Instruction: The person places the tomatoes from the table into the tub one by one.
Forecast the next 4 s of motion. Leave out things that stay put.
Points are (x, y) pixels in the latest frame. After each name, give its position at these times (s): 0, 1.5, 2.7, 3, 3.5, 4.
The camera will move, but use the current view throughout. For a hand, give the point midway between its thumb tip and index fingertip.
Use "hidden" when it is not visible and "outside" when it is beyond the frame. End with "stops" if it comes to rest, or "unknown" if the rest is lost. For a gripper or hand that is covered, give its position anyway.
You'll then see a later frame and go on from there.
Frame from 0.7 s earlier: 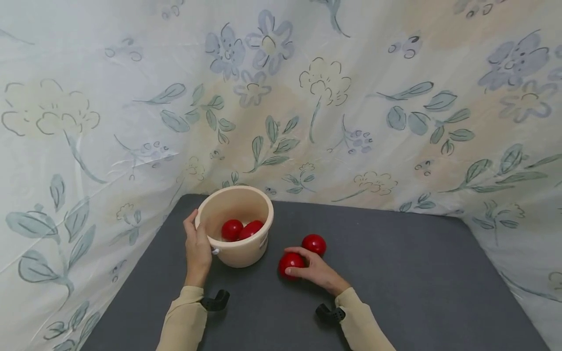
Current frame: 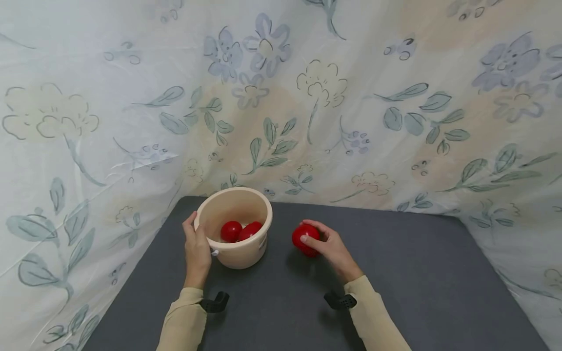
red tomato: (306, 239) (273, 155) (249, 204) (249, 205) (232, 224) (232, 224)
right hand: (304, 230) (270, 145) (241, 198) (241, 199) (247, 195) (280, 170)

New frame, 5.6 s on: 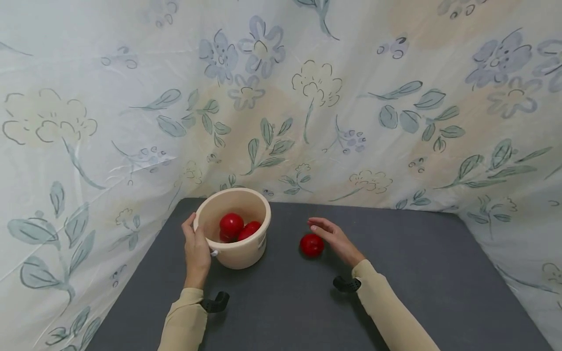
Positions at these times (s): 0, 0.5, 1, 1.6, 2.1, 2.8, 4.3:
red tomato: (312, 246) (311, 245) (311, 245) (314, 242) (320, 227) (322, 185) (267, 176)
right hand: (313, 224) (310, 237) (309, 240) (314, 235) (318, 219) (321, 176) (263, 168)

